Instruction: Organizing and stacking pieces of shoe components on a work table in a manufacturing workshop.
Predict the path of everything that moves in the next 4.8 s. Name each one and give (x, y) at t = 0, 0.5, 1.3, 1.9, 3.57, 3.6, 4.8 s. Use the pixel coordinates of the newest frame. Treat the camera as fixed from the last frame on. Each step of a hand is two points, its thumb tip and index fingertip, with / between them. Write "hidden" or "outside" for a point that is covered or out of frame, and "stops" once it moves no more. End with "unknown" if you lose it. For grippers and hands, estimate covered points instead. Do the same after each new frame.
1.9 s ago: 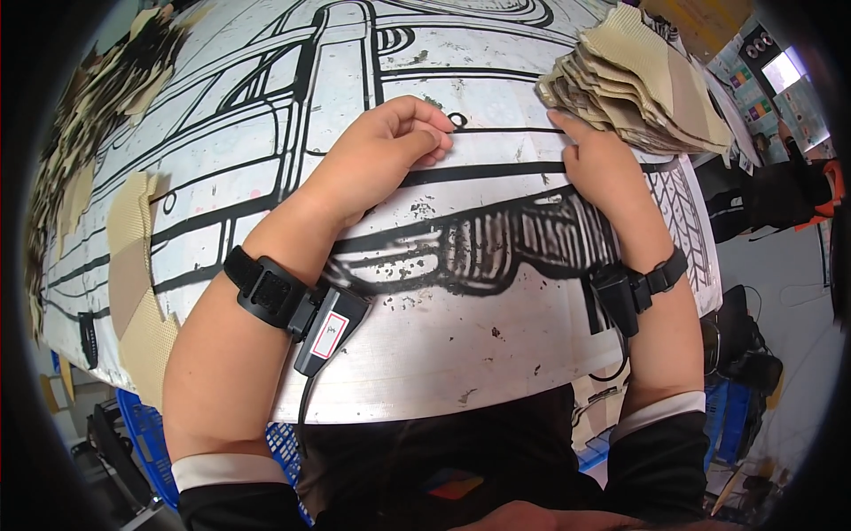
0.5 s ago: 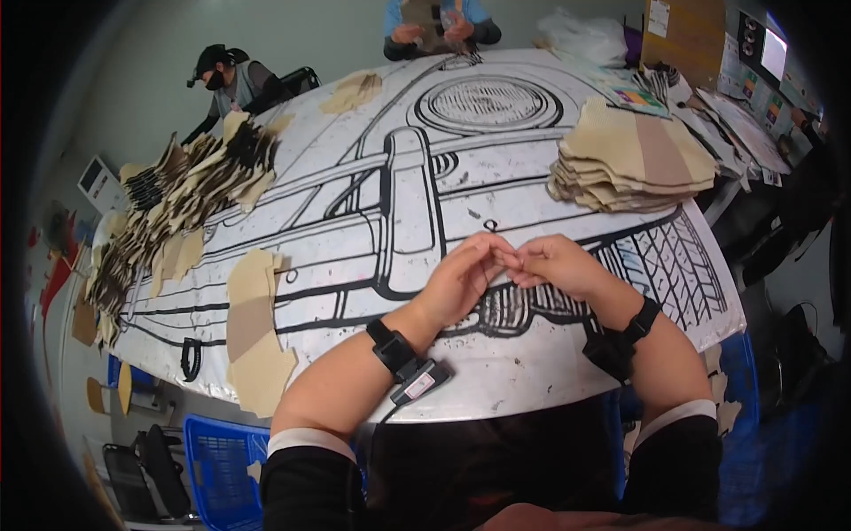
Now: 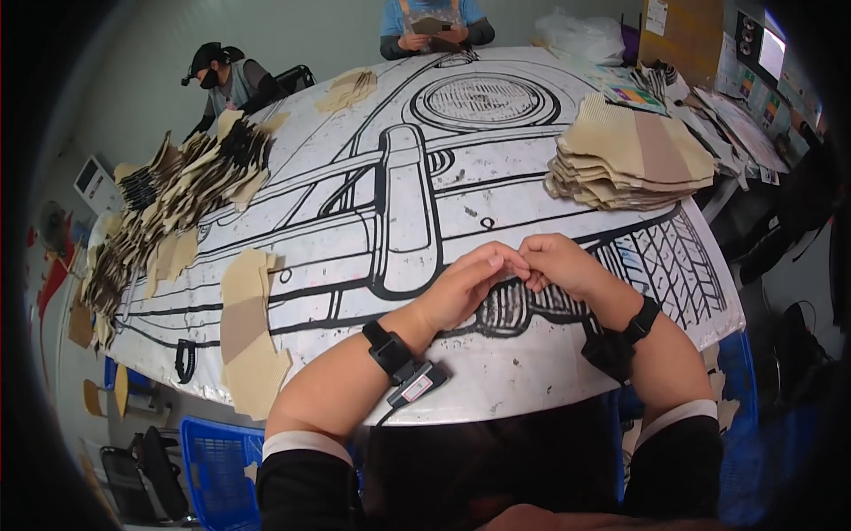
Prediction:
left hand: (498, 253)/(520, 263) (491, 252)/(517, 262) (488, 248)/(512, 255) (487, 245)/(508, 255) (489, 247)/(510, 260) (488, 248)/(508, 261) (494, 253)/(503, 261)
right hand: (518, 251)/(518, 268) (516, 258)/(520, 268) (523, 249)/(522, 257) (518, 253)/(513, 258) (522, 253)/(522, 258) (522, 251)/(522, 255) (519, 245)/(516, 251)

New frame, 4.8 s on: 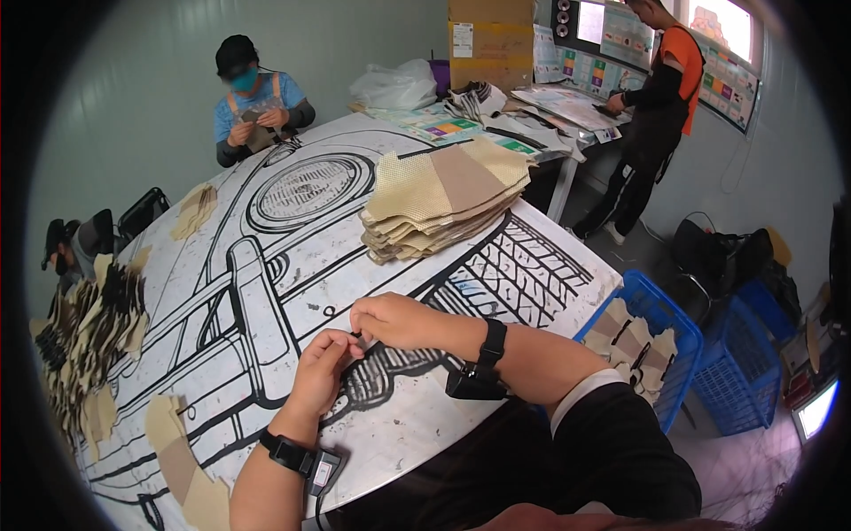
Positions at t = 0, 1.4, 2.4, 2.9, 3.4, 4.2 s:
left hand: (341, 338)/(352, 341) (304, 336)/(318, 338) (298, 352)/(314, 353) (302, 339)/(318, 340) stops
right hand: (358, 322)/(360, 327) (337, 339)/(336, 334) (330, 334)/(326, 324) stops

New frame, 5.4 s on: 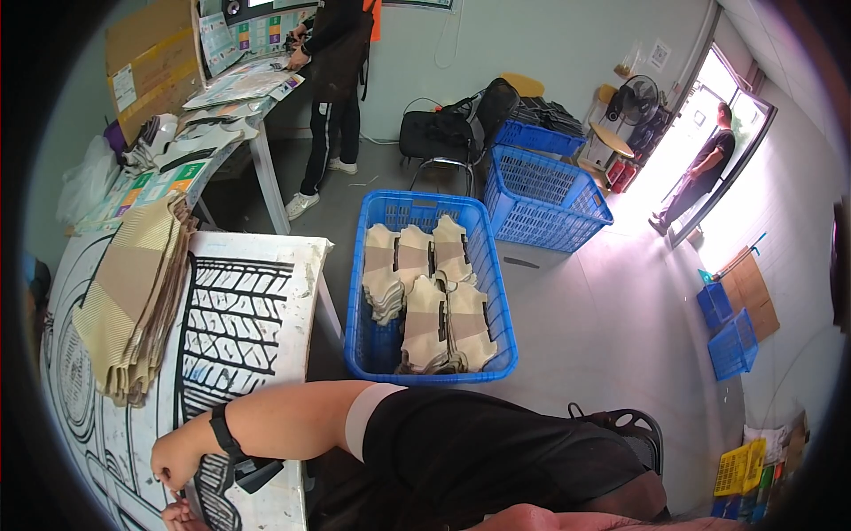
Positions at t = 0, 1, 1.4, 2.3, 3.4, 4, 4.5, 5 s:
white shoe piece with black padded strip: hidden hidden hidden hidden (73, 345) (95, 344) (159, 509) outside
left hand: (175, 523)/(183, 516) (173, 517)/(179, 509) (182, 513)/(172, 507) (184, 482)/(178, 483) (176, 473)/(191, 469) (182, 468)/(198, 469) outside outside
right hand: (179, 490)/(172, 480) (181, 492)/(176, 484) (183, 493)/(173, 482) (180, 483)/(187, 484) (87, 375)/(88, 371) (106, 370)/(109, 370) (206, 496)/(198, 493) outside

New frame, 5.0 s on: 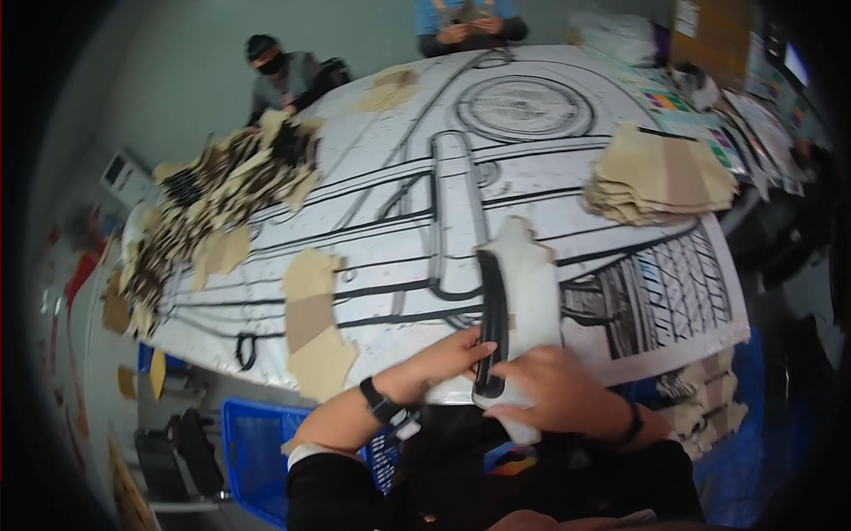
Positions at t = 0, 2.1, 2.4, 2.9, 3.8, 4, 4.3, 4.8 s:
stack of beige mesh shoe pieces: (661, 175) (603, 149) (362, 133) (316, 210) (216, 255) (241, 288) (238, 284) (232, 288)
white shoe piece with black padded strip: (519, 319) (496, 312) stops
left hand: (495, 342)/(501, 342) (524, 147)/(513, 154) (278, 161)/(276, 167) (268, 235)/(257, 240) (168, 287)/(171, 282) (210, 303)/(215, 304) (193, 312)/(200, 315) (274, 339)/(259, 307)
right hand: (508, 398)/(510, 366) (671, 159)/(665, 147) (441, 113)/(446, 101) (355, 202)/(388, 188) (246, 242)/(292, 224) (266, 279)/(305, 265) (256, 274)/(293, 268) (495, 384)/(483, 330)

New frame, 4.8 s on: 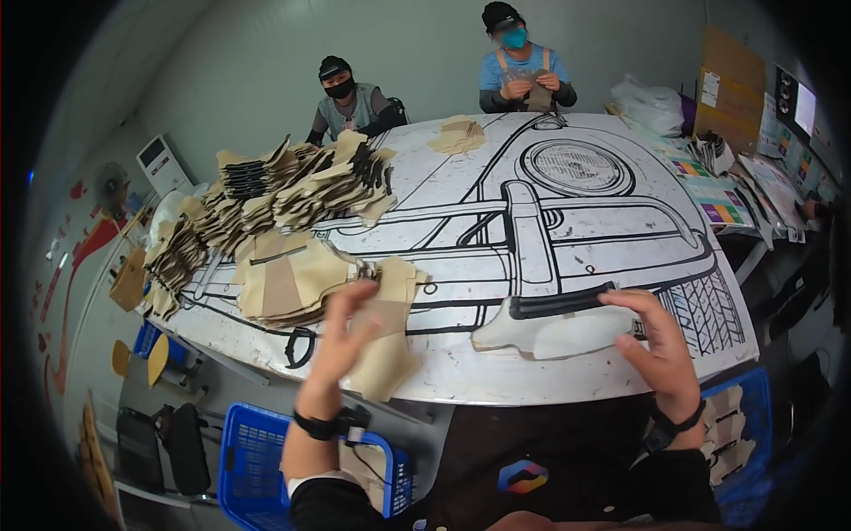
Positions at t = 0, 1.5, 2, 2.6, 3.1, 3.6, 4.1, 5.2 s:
white shoe piece with black padded strip: (564, 327) (588, 346) (589, 362) (629, 312) (629, 312) (629, 312) (629, 312) (610, 315)
beige mesh shoe piece with brown panel: (386, 323) (386, 323) (376, 321) (567, 315) (591, 321) (621, 347) (611, 346) (597, 354)
left hand: (376, 320)/(366, 286) (413, 336)/(404, 356) (373, 337)/(346, 327) (563, 351)/(555, 316) (562, 347)/(534, 306) (576, 362)/(569, 333) (573, 368)/(570, 343) (568, 377)/(564, 359)
right hand: (617, 341)/(612, 299) (681, 333)/(675, 334) (688, 355)/(683, 362) (595, 416)/(578, 372) (651, 343)/(640, 337) (632, 376)/(645, 352) (628, 366)/(637, 344) (617, 379)/(633, 357)

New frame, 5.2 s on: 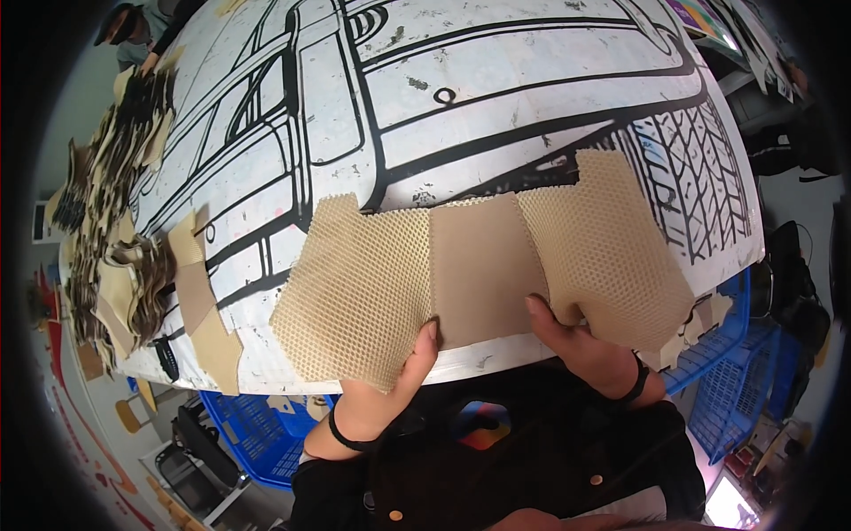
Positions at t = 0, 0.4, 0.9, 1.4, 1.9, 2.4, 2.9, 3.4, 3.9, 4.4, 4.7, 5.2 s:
white shoe piece with black padded strip: (499, 190) (498, 192) (493, 190) (490, 188) (509, 189) (500, 187) (504, 188) (503, 188) (481, 263) (406, 362) (414, 437) (472, 392)
beige mesh shoe piece with brown panel: (484, 269) (486, 270) (489, 271) (486, 272) (499, 270) (490, 272) (492, 271) (490, 271) (486, 271) (442, 401) (442, 485) (484, 440)
left hand: (428, 334)/(414, 305) (426, 332)/(416, 308) (427, 328)/(406, 298) (358, 337)/(349, 325) (370, 332)/(362, 340) (357, 332)/(351, 344) (374, 333)/(363, 346) (374, 343)/(298, 329) (412, 367)/(416, 358) (443, 403)/(432, 349) (423, 471)/(410, 432) (441, 487)/(425, 455)
right hand: (530, 311)/(559, 264) (529, 314)/(567, 255) (537, 313)/(574, 257) (588, 295)/(605, 264) (606, 304)/(618, 272) (603, 299)/(618, 294) (597, 297)/(617, 301) (604, 314)/(676, 309) (485, 328)/(478, 299) (459, 448)/(451, 441) (532, 510)/(586, 504) (543, 431)/(559, 393)

